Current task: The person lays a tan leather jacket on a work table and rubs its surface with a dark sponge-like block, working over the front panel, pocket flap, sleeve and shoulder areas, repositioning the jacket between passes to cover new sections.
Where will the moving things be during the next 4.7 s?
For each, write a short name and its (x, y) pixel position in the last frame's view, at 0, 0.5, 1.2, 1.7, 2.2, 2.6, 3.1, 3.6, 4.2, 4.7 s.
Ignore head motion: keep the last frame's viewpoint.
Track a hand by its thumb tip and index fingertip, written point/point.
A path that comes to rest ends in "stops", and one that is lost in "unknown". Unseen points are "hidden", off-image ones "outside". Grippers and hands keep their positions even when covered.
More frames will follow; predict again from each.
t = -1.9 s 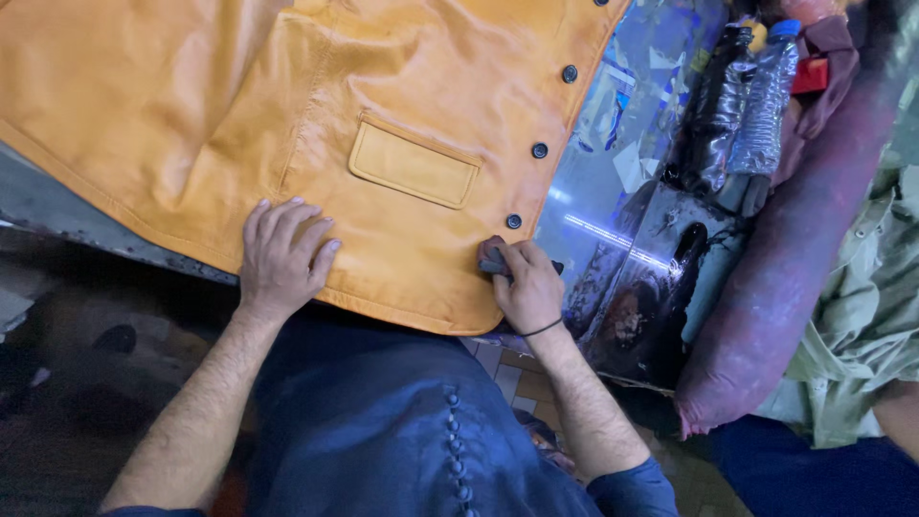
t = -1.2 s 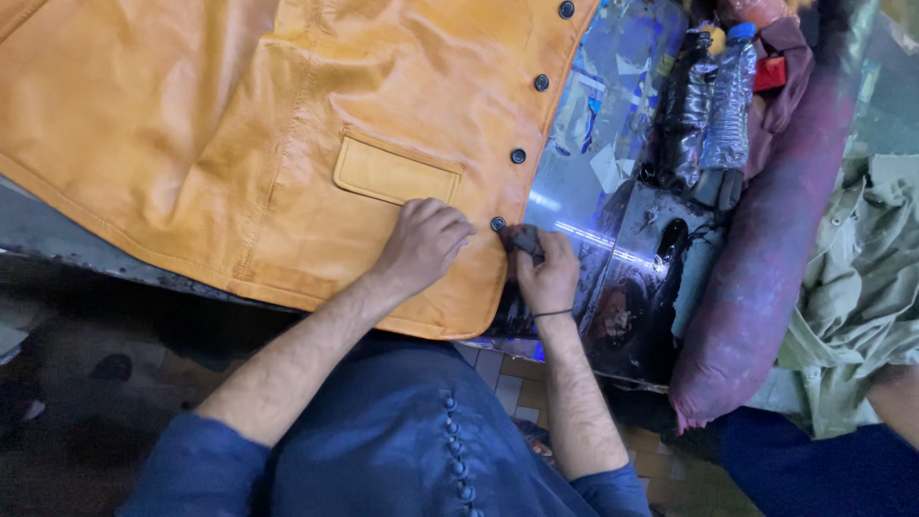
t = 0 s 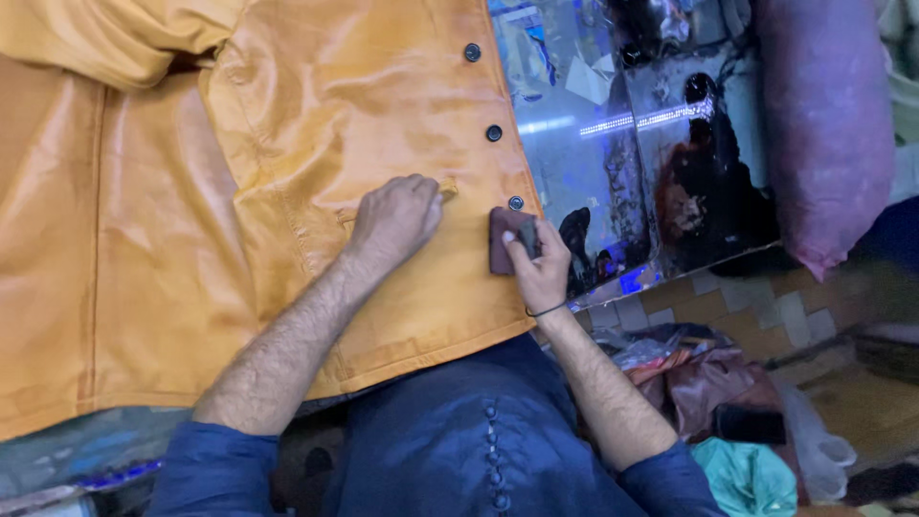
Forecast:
tan leather jacket: (244, 180) (247, 172) (230, 159) (252, 155) (253, 154) (270, 161) (265, 171) (250, 191) (214, 178) (205, 156)
dark sponge block: (510, 238) (467, 191) (486, 223) (712, 182) (731, 104) (741, 194) (729, 187) (702, 207) (676, 246) (513, 318)
left hand: (436, 197)/(425, 193) (430, 172)/(421, 164) (419, 156)/(415, 146) (391, 233)/(405, 217) (396, 223)/(407, 215) (397, 226)/(408, 218) (400, 224)/(410, 217) (411, 227)/(415, 212) (398, 207)/(402, 173) (393, 186)/(379, 181)
right hand: (506, 231)/(514, 218) (483, 199)/(490, 182) (489, 235)/(499, 210) (702, 186)/(725, 170) (736, 110)/(750, 94) (732, 196)/(738, 184) (739, 194)/(718, 176) (721, 206)/(720, 194) (672, 241)/(682, 231) (511, 318)/(525, 305)

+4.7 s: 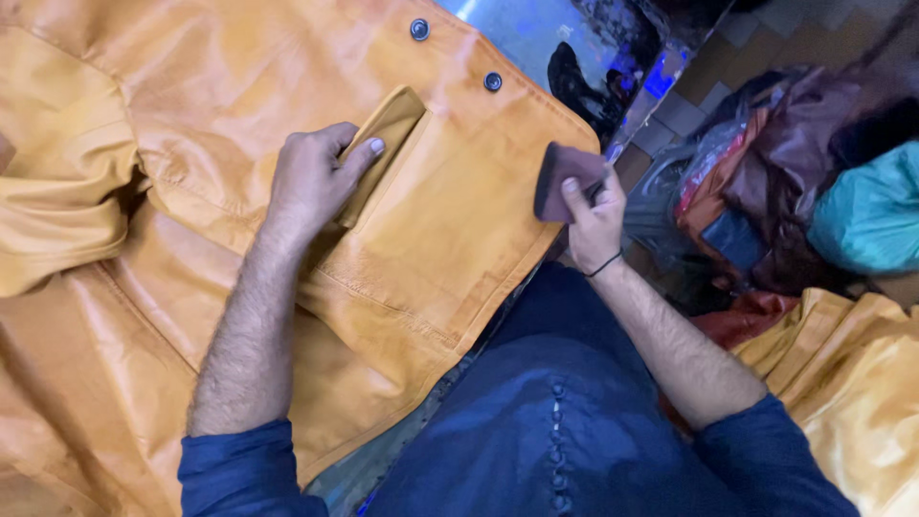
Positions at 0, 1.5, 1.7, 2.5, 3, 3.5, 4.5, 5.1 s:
tan leather jacket: (223, 237) (224, 197) (225, 204) (206, 215) (199, 210) (195, 207) stops
dark sponge block: (569, 182) (419, 254) (497, 196) (526, 199) (529, 202) (411, 255) (418, 179) (403, 237)
left hand: (378, 143)/(363, 149) (380, 151)/(367, 154) (385, 176)/(370, 157) (376, 168)/(363, 161) (369, 143)/(361, 132) (374, 155)/(368, 141) stops
right hand: (567, 183)/(573, 162) (442, 252)/(417, 231) (494, 206)/(504, 190) (527, 198)/(529, 176) (528, 199)/(533, 179) (445, 245)/(421, 216) (430, 224)/(401, 200) (442, 215)/(421, 191)

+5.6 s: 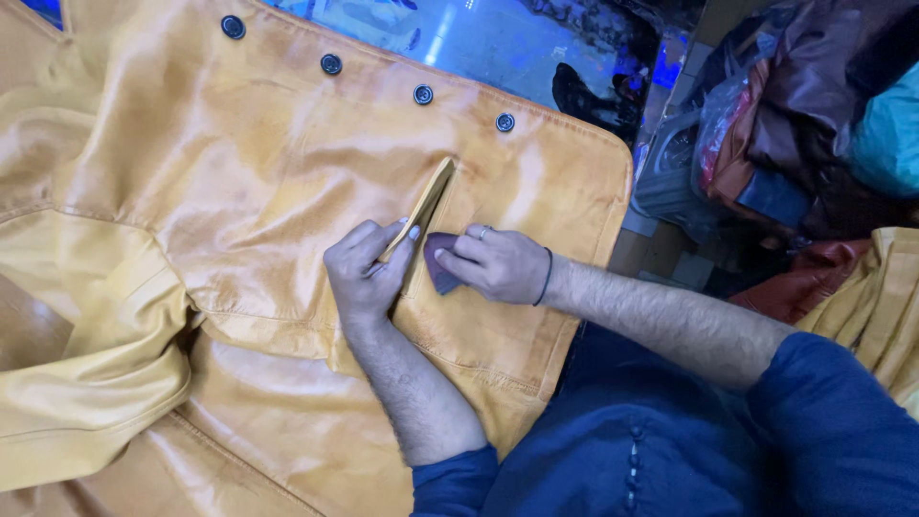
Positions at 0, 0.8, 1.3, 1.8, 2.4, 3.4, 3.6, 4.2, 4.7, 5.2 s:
tan leather jacket: (266, 330) (267, 339) (267, 335) (263, 338) (265, 331) (269, 338) (270, 335) (275, 335) (285, 341) (321, 324)
dark sponge block: (444, 261) (456, 336) (489, 376) (534, 397) (508, 321) (518, 293) (531, 183) (545, 335) (623, 174) (571, 129)
left hand: (412, 231)/(403, 220) (416, 233)/(405, 221) (411, 237)/(400, 225) (409, 238)/(398, 226) (411, 238)/(400, 226) (414, 236)/(404, 224) (412, 233)/(403, 224) (416, 230)/(409, 223) (426, 247)/(394, 216) (520, 228)/(473, 215)
right hand: (477, 234)/(452, 215) (482, 327)/(454, 306) (503, 348)/(484, 342) (539, 389)/(527, 384) (531, 295)/(506, 281) (548, 286)/(531, 259) (529, 222)/(527, 192) (580, 321)/(552, 289) (608, 179)/(612, 160) (578, 113)/(571, 93)

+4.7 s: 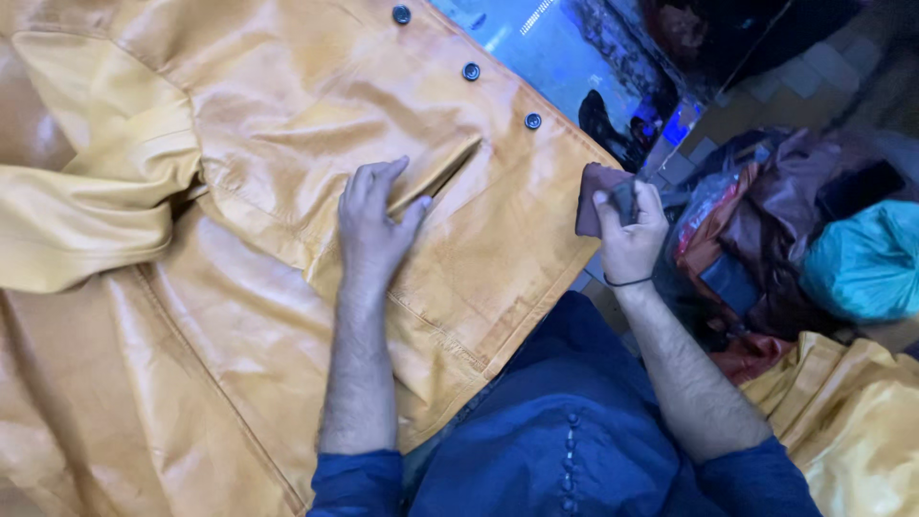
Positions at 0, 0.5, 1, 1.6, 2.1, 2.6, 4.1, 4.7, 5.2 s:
tan leather jacket: (258, 244) (295, 245) (288, 245) (299, 257) (315, 256) (312, 259) (324, 259) (324, 259) (306, 240)
dark sponge block: (605, 201) (574, 152) (546, 181) (458, 20) (483, 105) (465, 37) (449, 200) (443, 209) (509, 158)
left hand: (418, 203)/(400, 165) (504, 221)/(467, 195) (461, 177)/(444, 161) (472, 179)/(463, 162) (484, 174)/(468, 145) (479, 191)/(468, 153) (442, 246)/(421, 170) (438, 255)/(397, 153) (434, 178)/(394, 121)
right hand: (591, 202)/(599, 187) (585, 140)/(584, 121) (547, 166)/(525, 150) outside/(445, 7) (487, 82)/(449, 86) (476, 9)/(445, 13) (443, 193)/(451, 174) (436, 198)/(439, 184) (516, 141)/(500, 127)

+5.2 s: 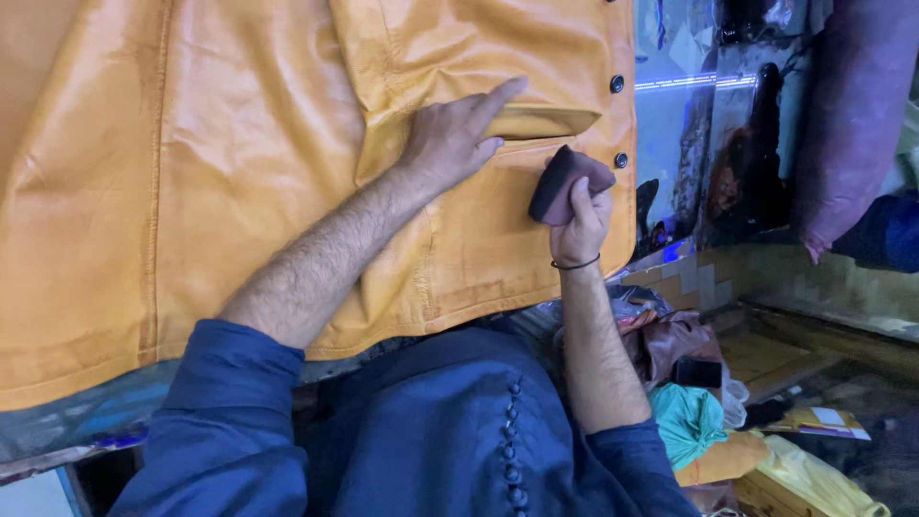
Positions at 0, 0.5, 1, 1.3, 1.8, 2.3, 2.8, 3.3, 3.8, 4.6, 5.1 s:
tan leather jacket: (345, 101) (346, 103) (347, 117) (348, 117) (351, 127) (361, 113) (375, 97) (334, 91) (325, 87) (330, 73) (326, 82)
dark sponge block: (567, 185) (576, 86) (558, 92) (559, 91) (563, 131) (482, 186) (447, 190) (465, 183) (560, 172) (558, 203) (544, 162)
left hand: (502, 150)/(520, 79) (495, 203)/(500, 160) (494, 178)/(496, 161) (491, 177)/(494, 161) (475, 204)/(503, 178) (471, 212)/(488, 201) (467, 225)/(472, 206) (472, 226)/(477, 202) (490, 179)/(495, 111) (530, 130)/(535, 114) (535, 135)/(552, 98)
right hand: (586, 178)/(579, 157) (601, 69)/(560, 64) (581, 65)/(545, 69) (581, 64)/(546, 67) (565, 134)/(566, 109) (487, 183)/(477, 162) (459, 191)/(454, 178) (478, 189)/(480, 183) (557, 174)/(552, 167) (576, 204)/(563, 177) (558, 155)/(572, 160)

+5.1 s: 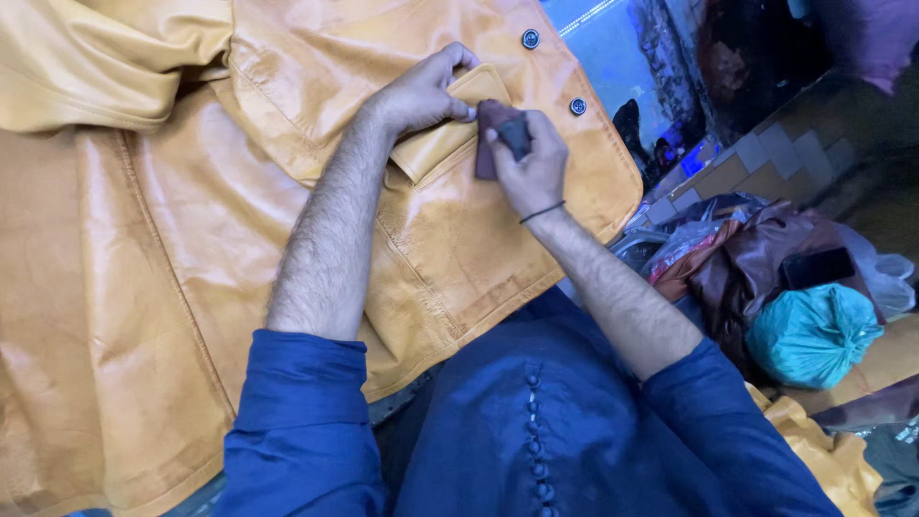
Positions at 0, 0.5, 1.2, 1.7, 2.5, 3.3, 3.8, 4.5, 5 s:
tan leather jacket: (287, 165) (298, 170) (306, 185) (303, 190) (294, 179) (281, 161) (272, 155) (265, 146) (307, 171)
dark sponge block: (501, 136) (511, 133) (478, 142) (456, 149) (406, 179) (528, 109) (511, 72) (508, 85) (584, 222)
left hand: (480, 116)/(482, 74) (480, 107)/(490, 50) (420, 123)/(412, 124) (421, 122)/(434, 116) (335, 102)/(440, 122) (428, 146)/(459, 81) (427, 131)/(463, 55) (385, 54)/(453, 56) (473, 256)/(473, 227)
right hand: (510, 123)/(527, 121) (504, 127)/(519, 132) (492, 157)/(472, 139) (446, 170)/(430, 160) (449, 165)/(412, 142) (512, 116)/(516, 93) (495, 90)/(495, 61) (486, 108)/(487, 74) (585, 225)/(580, 199)

